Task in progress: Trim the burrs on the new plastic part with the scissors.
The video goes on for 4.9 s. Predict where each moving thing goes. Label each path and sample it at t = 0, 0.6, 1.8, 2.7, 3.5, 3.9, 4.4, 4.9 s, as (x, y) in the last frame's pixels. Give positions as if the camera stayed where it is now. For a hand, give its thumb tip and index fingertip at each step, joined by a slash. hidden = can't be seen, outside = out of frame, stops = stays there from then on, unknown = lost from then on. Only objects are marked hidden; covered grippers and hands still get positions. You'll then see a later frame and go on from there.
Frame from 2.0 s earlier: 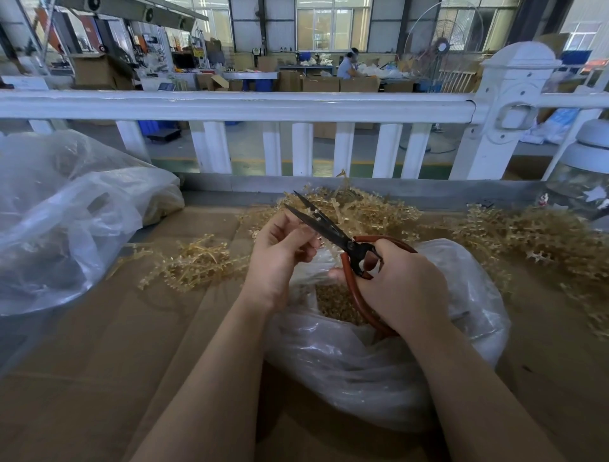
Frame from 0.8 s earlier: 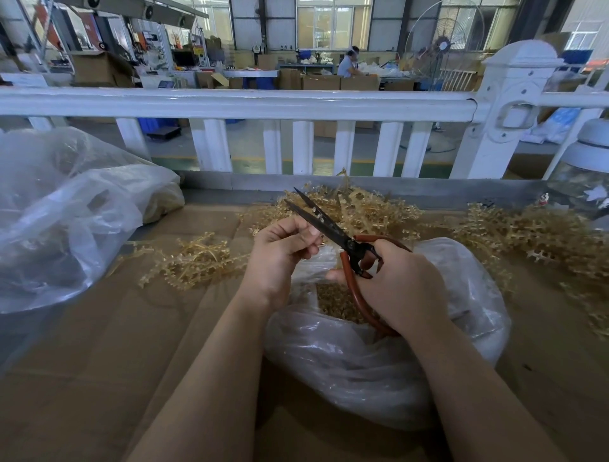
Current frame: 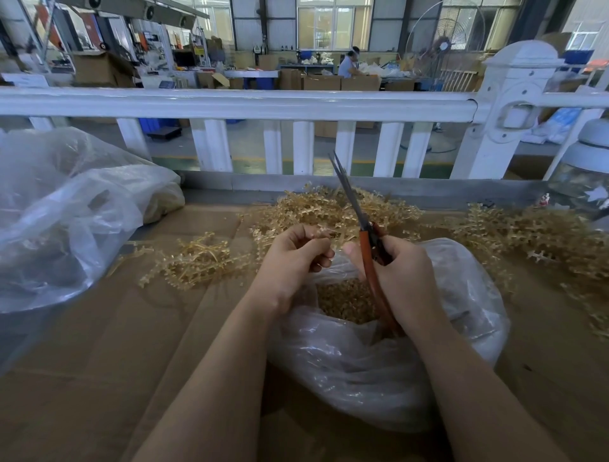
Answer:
red-handled scissors: (368, 233) (368, 233) (354, 249) stops
left hand: (327, 245)/(326, 245) (324, 235)/(321, 234) (314, 227)/(314, 223) (316, 224)/(317, 226) (316, 225)/(315, 224) (314, 228)/(314, 221) (312, 227)/(314, 217) (316, 226)/(315, 224)
right hand: (347, 241)/(360, 268) (355, 242)/(363, 261) (341, 257)/(365, 266) (343, 258)/(371, 273) (335, 260)/(365, 265) (337, 256)/(369, 265) stops

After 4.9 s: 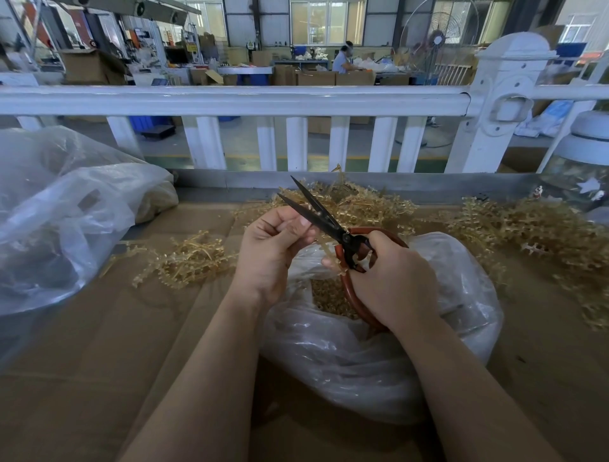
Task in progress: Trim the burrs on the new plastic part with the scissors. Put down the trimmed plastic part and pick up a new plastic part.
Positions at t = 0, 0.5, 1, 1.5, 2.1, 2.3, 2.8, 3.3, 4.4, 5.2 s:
red-handled scissors: (348, 241) (346, 241) (348, 241) (348, 242) (363, 228) (367, 227) (379, 217) (394, 213) (357, 241) (354, 242)
gold plastic sprig: (324, 246) (324, 244) (326, 245) (325, 246) (306, 243) (313, 243) (327, 242) (329, 232) (141, 258) (133, 267)
left hand: (309, 223)/(308, 221) (308, 224)/(308, 222) (311, 226)/(312, 226) (311, 225)/(311, 226) (280, 209)/(289, 214) (290, 210)/(297, 216) (298, 205)/(309, 214) (340, 251)/(339, 241) (191, 255)/(149, 252) (276, 248)/(262, 232)
right hand: (332, 253)/(365, 266) (328, 255)/(359, 263) (330, 257)/(370, 267) (328, 256)/(370, 268) (339, 239)/(361, 258) (344, 234)/(356, 264) (353, 238)/(355, 250) (363, 228)/(362, 246) (349, 243)/(362, 263) (348, 244)/(362, 264)

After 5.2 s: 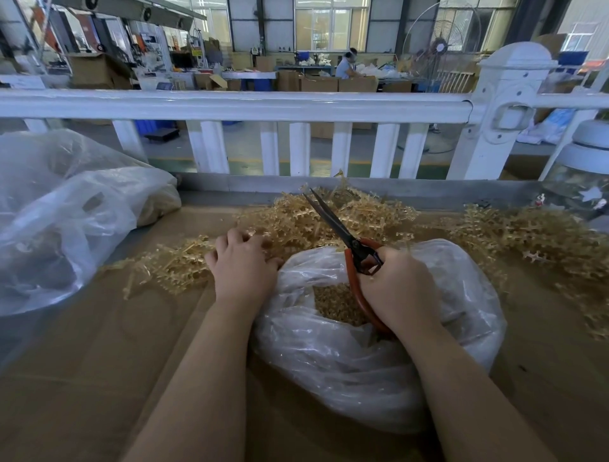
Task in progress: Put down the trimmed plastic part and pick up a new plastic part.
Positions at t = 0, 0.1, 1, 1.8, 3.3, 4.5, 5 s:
red-handled scissors: (356, 247) (355, 247) (380, 228) (397, 219) (357, 237) (391, 221) (397, 217)
gold plastic sprig: hidden hidden (323, 202) (298, 192) (191, 257) stops
gold plastic sprig: hidden hidden hidden hidden hidden (327, 219) (332, 253)
left hand: (278, 252)/(264, 236) (275, 251)/(260, 243) (326, 222)/(324, 227) (290, 208)/(295, 211) (268, 253)/(262, 235) (294, 224)/(289, 220) (303, 248)/(300, 240)
right hand: (350, 249)/(364, 270) (350, 250)/(361, 261) (359, 240)/(364, 260) (370, 232)/(368, 248) (343, 246)/(359, 267) (367, 225)/(358, 248) (363, 236)/(362, 244)

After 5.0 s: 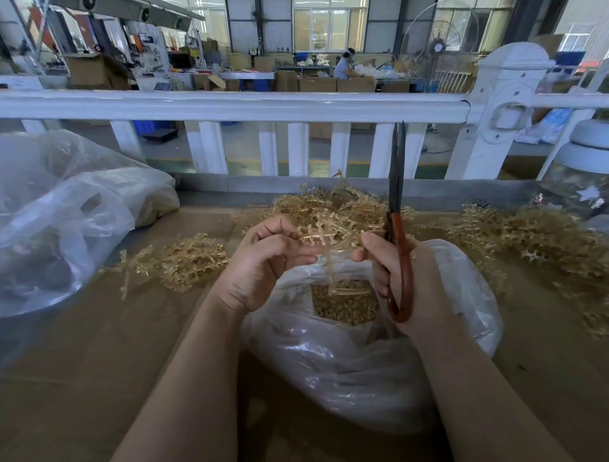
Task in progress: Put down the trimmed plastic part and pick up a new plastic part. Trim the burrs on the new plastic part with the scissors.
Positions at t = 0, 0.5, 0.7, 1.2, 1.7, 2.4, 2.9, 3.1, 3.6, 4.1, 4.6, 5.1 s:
red-handled scissors: (395, 217) (396, 216) (385, 220) (381, 221) (376, 224) (358, 242) (348, 250) (347, 249) (346, 249) (348, 248) (346, 250) (345, 251)
gold plastic sprig: (330, 253) (334, 244) (333, 234) (336, 241) (329, 241) (284, 224) (283, 223) (283, 223) (281, 222) (285, 223) (280, 223) (285, 232)
left hand: (301, 248)/(299, 240) (347, 267)/(352, 259) (328, 248)/(332, 250) (354, 259)/(350, 260) (347, 252)/(343, 255) (310, 226)/(315, 222) (310, 226)/(309, 221) (309, 226)/(308, 220) (308, 225)/(307, 220) (306, 228)/(308, 226) (307, 230)/(306, 229) (309, 242)/(313, 239)
right hand: (361, 236)/(360, 245) (361, 236)/(360, 241) (354, 242)/(352, 245) (347, 242)/(353, 249) (346, 247)/(348, 249) (332, 263)/(357, 261) (322, 273)/(348, 257) (321, 272)/(354, 267) (320, 275)/(357, 276) (323, 270)/(362, 273) (322, 272)/(356, 274) (319, 277)/(354, 275)

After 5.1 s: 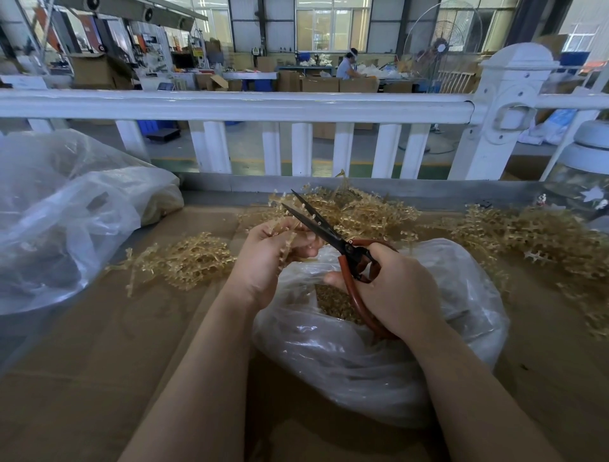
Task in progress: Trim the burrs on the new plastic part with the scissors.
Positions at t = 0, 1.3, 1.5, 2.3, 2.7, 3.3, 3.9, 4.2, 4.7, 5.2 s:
gold plastic sprig: (290, 231) (299, 236) (299, 236) (309, 243) (310, 249) (310, 249) (307, 251) (308, 252) (311, 259) (313, 261)
left hand: (314, 241)/(317, 238) (314, 231)/(317, 235) (312, 232)/(315, 235) (308, 225)/(319, 226) (314, 234)/(320, 236) (312, 233)/(318, 237) (312, 227)/(317, 233) (318, 233)/(322, 240) (307, 228)/(314, 231) (304, 234)/(316, 233)
right hand: (324, 276)/(359, 274) (324, 275)/(360, 275) (325, 278)/(361, 280) (325, 275)/(355, 266) (329, 271)/(357, 262) (332, 273)/(370, 276) (332, 271)/(360, 265) (334, 270)/(358, 264) stops

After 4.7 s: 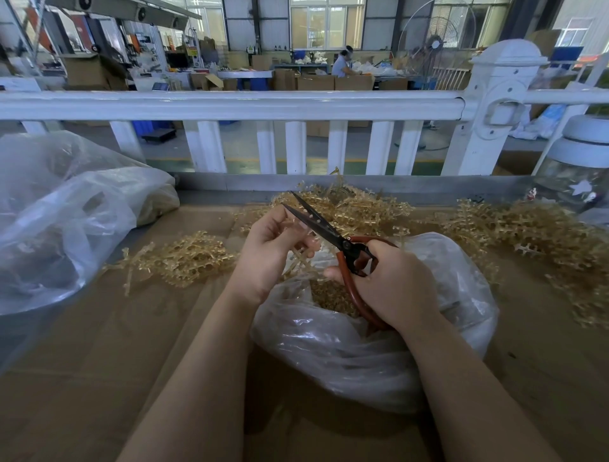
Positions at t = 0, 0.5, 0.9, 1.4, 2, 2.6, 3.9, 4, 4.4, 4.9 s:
red-handled scissors: (347, 248) (346, 249) (346, 249) (345, 249) (347, 247) (352, 242) (388, 214) (387, 215) (383, 216) (383, 213)
gold plastic sprig: (304, 255) (306, 257) (308, 260) (308, 260) (311, 261) (314, 261) (337, 244) (330, 242) (330, 240) (325, 230)
left hand: (301, 225)/(307, 228) (298, 231)/(309, 229) (301, 234)/(311, 237) (301, 234)/(307, 240) (306, 233)/(316, 237) (307, 230)/(315, 238) (332, 262)/(343, 254) (341, 265)/(345, 260) (350, 266)/(346, 263) (332, 243)/(335, 246)
right hand: (324, 265)/(346, 257) (326, 266)/(349, 257) (323, 269)/(348, 259) (321, 268)/(346, 261) (322, 268)/(364, 271) (323, 263)/(361, 272) (359, 232)/(360, 253) (359, 232)/(358, 255) (354, 232)/(355, 253) (352, 231)/(354, 241)

